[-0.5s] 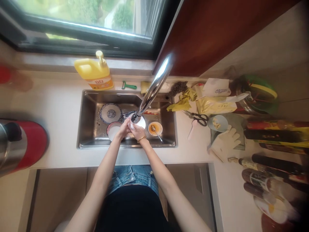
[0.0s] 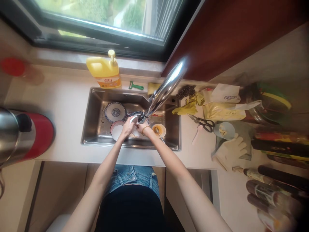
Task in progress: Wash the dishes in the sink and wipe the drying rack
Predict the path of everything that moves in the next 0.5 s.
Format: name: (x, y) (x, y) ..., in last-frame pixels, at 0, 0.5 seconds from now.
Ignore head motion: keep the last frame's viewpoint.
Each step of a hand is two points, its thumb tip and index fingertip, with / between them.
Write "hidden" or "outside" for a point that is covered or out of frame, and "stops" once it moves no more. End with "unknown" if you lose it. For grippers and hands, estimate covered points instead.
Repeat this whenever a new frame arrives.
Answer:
right hand: (134, 125)/(136, 123) (130, 128)/(132, 128)

